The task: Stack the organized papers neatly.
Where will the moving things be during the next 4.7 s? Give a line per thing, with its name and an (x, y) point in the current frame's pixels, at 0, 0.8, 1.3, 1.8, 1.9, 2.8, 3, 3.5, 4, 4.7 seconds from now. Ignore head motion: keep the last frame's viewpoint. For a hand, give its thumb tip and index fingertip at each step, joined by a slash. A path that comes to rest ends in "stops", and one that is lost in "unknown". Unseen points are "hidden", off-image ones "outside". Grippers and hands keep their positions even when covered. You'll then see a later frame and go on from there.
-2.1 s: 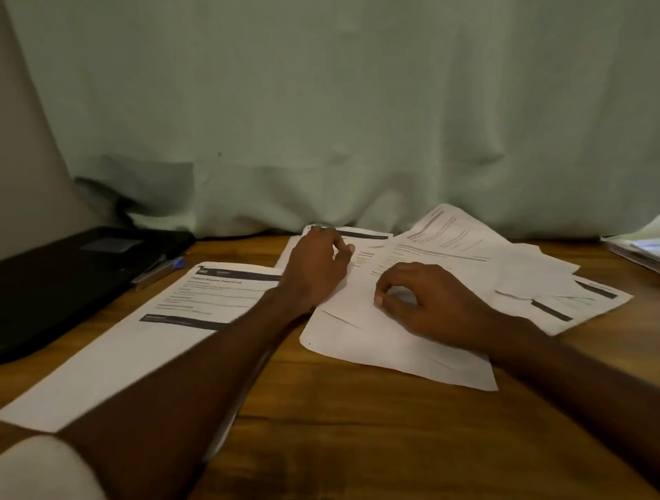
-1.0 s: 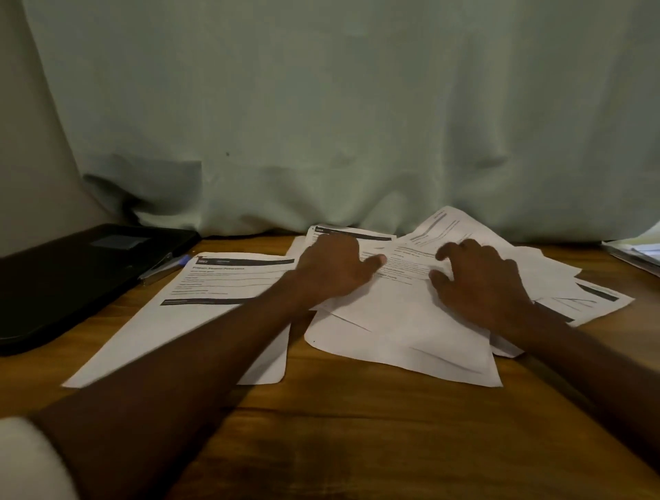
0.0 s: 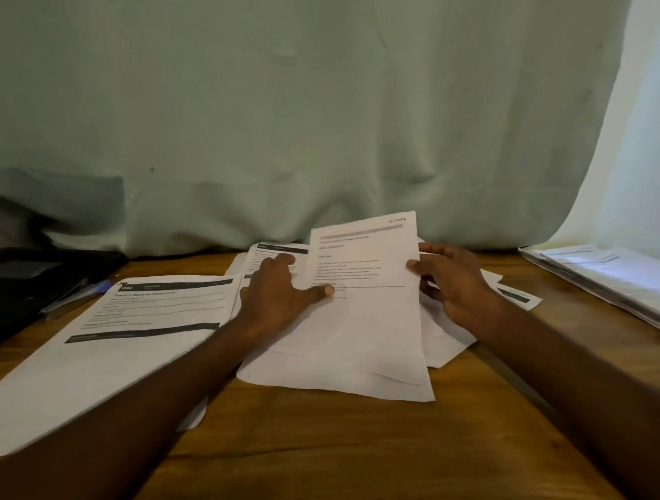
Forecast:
printed sheet with thin grey header: (363, 294) (241, 303) (254, 308) (186, 362) stops
printed sheet with thin grey header: (309, 373) (309, 373) (357, 335) (372, 304) (377, 295) (290, 296) (265, 293) (262, 288) (258, 277) (303, 288)
printed sheet with thin grey header: hidden hidden hidden (328, 217) (373, 323) (373, 323) (373, 323) (370, 302) (426, 236) (384, 302)
left hand: (334, 287)/(293, 260) (200, 261)/(192, 272) (248, 272)/(225, 259) (299, 270)/(281, 259) (301, 268)/(279, 255) (242, 267)/(240, 258) (216, 264)/(216, 253) (219, 267)/(215, 253) (217, 266)/(216, 258) (277, 263)/(271, 256)
right hand: (408, 267)/(416, 252) (390, 278)/(389, 268) (377, 296)/(402, 278) (399, 240)/(406, 241) (398, 229)/(404, 231) (422, 279)/(436, 280) (421, 277)/(440, 285) (387, 279)/(400, 280) (471, 246)/(471, 245) (376, 293)/(367, 278)

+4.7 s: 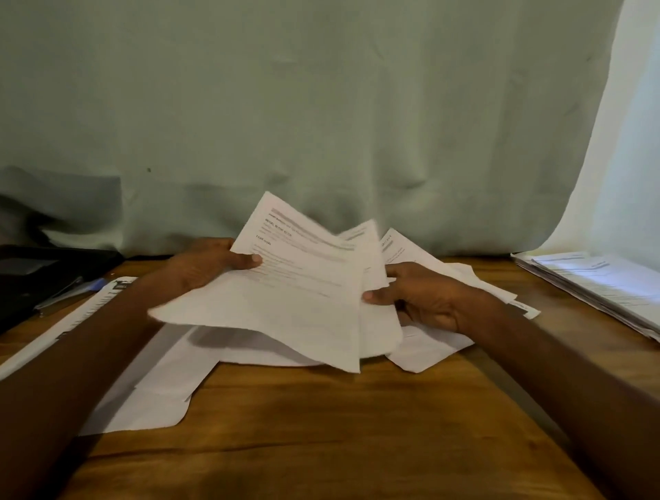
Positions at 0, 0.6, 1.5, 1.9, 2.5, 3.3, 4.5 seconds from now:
printed sheet with thin grey header: (289, 289) (283, 312) (266, 367) stops
printed sheet with thin grey header: (371, 304) (349, 361) stops
printed sheet with thin grey header: (412, 253) (458, 277) (435, 287) (395, 242) (329, 288) (301, 310) (353, 332)
Washing Vegetables sheet: (480, 286) (480, 286) (480, 286) (480, 286) (480, 286) (420, 290) (389, 170)
left hand: (268, 265)/(263, 257) (261, 278)/(241, 246) (347, 326)/(339, 305) (334, 272)/(330, 278) (275, 256)/(286, 232) (269, 282)/(230, 254) (299, 230)/(294, 233)
right hand: (366, 296)/(357, 281) (413, 290)/(428, 288) (400, 295)/(425, 281) (401, 255)/(414, 256) (365, 254)/(384, 236) (409, 288)/(424, 289) (432, 194)/(416, 197)

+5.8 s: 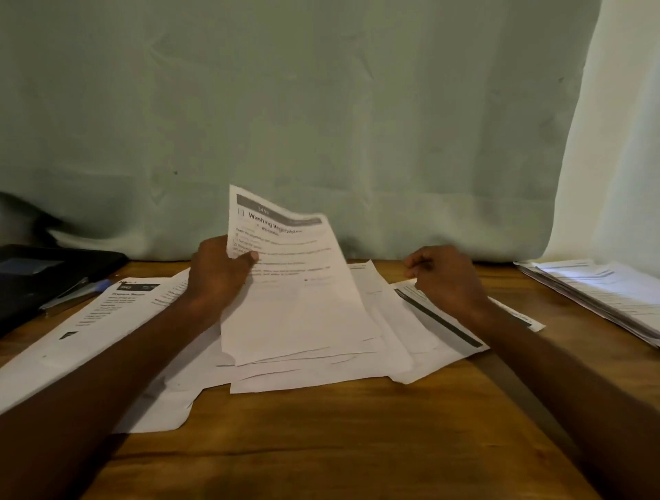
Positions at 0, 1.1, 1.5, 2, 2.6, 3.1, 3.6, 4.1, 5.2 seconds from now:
Washing Vegetables sheet: (294, 278) (297, 311) (297, 311) (297, 311) (297, 311) (297, 311) (297, 311) (297, 311) (343, 237)
Shoe Rack Organization sheet: (445, 330) (452, 328) (449, 322) (451, 313) (452, 227) (440, 224) (412, 208) (332, 234) (240, 240)
left hand: (255, 252)/(253, 242) (347, 328)/(349, 312) (345, 328)/(350, 310) (344, 329)/(349, 308) (323, 276)/(313, 250) (315, 248)/(311, 233) (331, 252)/(340, 233) (282, 222)/(289, 212) (206, 231)/(203, 220)
right hand: (420, 271)/(402, 269) (409, 307)/(425, 289) (415, 299)/(454, 295) (479, 289)/(495, 277) (490, 174)/(523, 126) (520, 157)/(574, 112) (475, 153)/(533, 108) (406, 202)/(395, 203) (397, 264)/(397, 264)

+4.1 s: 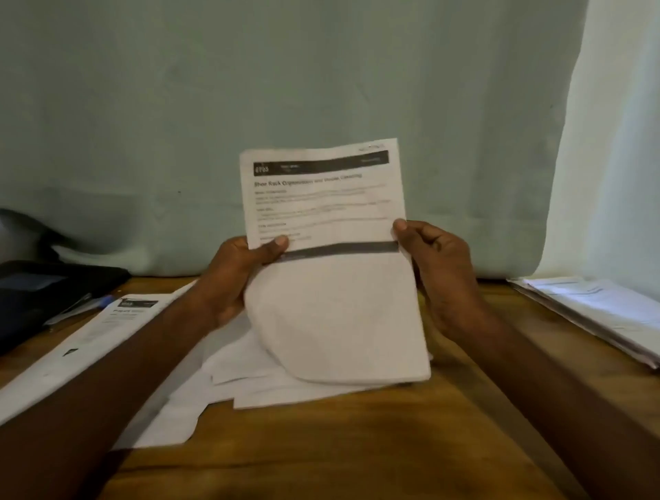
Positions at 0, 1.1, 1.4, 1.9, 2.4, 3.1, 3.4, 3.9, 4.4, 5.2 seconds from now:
Washing Vegetables sheet: (237, 356) (342, 259) (342, 253) (345, 249) (368, 219) (353, 224) (345, 226) (340, 232) (344, 244) (331, 265)
Shoe Rack Organization sheet: (332, 263) (247, 263) (247, 261) (246, 261) (248, 259) (248, 249) (254, 251) (261, 255) (283, 269) (305, 288)
left hand: (283, 243)/(289, 232) (209, 250)/(206, 239) (209, 249)/(206, 238) (206, 250)/(203, 237) (209, 249)/(207, 235) (213, 245)/(216, 232) (215, 246)/(216, 233) (220, 245)/(219, 234) (243, 250)/(240, 239) (262, 251)/(270, 252)
right hand: (400, 225)/(390, 226) (392, 282)/(393, 282) (392, 282)/(391, 282) (398, 277)/(398, 277) (421, 264)/(423, 260) (406, 268)/(406, 264) (394, 271)/(394, 268) (384, 275)/(383, 273) (366, 289)/(365, 275) (359, 279)/(353, 273)

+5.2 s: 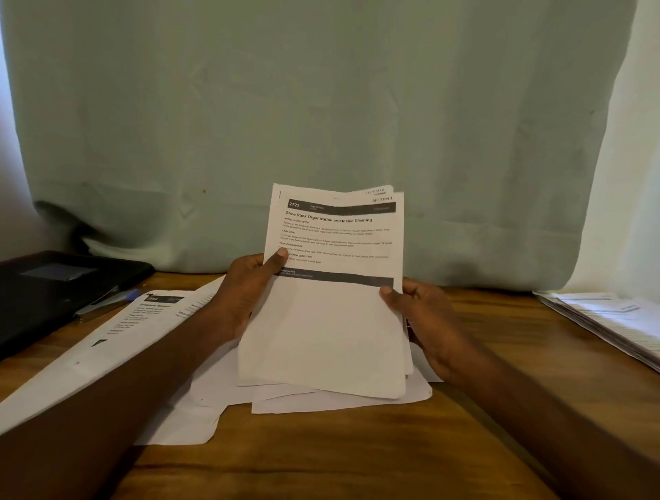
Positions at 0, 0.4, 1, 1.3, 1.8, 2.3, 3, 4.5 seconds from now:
printed sheet with thin grey header: (335, 402) (335, 402) (335, 402) (335, 402) (335, 402) (358, 399) (414, 273) (429, 327)
printed sheet with thin grey header: (320, 357) (320, 357) (320, 357) (320, 357) (320, 347) (294, 378) stops
Washing Vegetables sheet: (356, 268) (351, 267) (344, 241) (272, 224) (266, 225) (332, 242) (345, 233) (384, 267)
Shoe Rack Organization sheet: (328, 291) (340, 278) (303, 255) (239, 238) (231, 242) (289, 259) (286, 248) (322, 270)
left hand: (287, 252)/(294, 253) (306, 277)/(307, 257) (273, 258)/(269, 244) (218, 255)/(210, 243) (211, 258)/(200, 250) (260, 267)/(255, 252) (259, 260)/(254, 242) (288, 265)/(284, 245)
right hand: (384, 284)/(377, 278) (399, 271)/(392, 274) (391, 282)/(381, 300) (374, 311)/(373, 317) (354, 338)/(375, 317) (370, 327)/(386, 339) (450, 246)/(456, 246) (413, 263)/(401, 258)

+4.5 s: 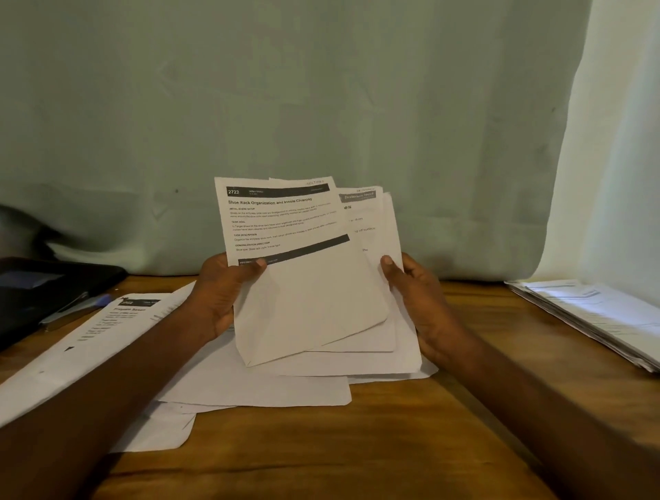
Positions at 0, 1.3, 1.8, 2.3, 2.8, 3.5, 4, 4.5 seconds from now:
printed sheet with thin grey header: (397, 320) (311, 289) (339, 282) (368, 260) (353, 286) hidden hidden hidden
printed sheet with thin grey header: (263, 383) (263, 383) (263, 383) (263, 383) (263, 383) (263, 383) (263, 383) (279, 358)
Washing Vegetables sheet: (361, 263) (258, 191) (254, 164) (253, 122) (291, 167) (390, 68) (191, 109) (165, 146)
Shoe Rack Organization sheet: (299, 268) (268, 273) (268, 261) (279, 236) (296, 263) (362, 196) (230, 210) (206, 229)
printed sheet with thin grey header: (412, 373) (380, 332) (401, 257) (411, 224) (377, 260) hidden hidden hidden
left hand: (265, 265)/(261, 245) (240, 273)/(234, 256) (238, 264)/(230, 245) (251, 245)/(246, 225) (261, 260)/(259, 241) (303, 245)/(298, 226) (227, 236)/(210, 235) (200, 252)/(180, 258)
right hand: (388, 258)/(376, 254) (386, 319)/(396, 320) (448, 266)/(444, 258) (441, 245)/(437, 233) (386, 269)/(371, 261) (390, 243)/(397, 226) (363, 282)/(365, 271) (327, 340)/(341, 326)

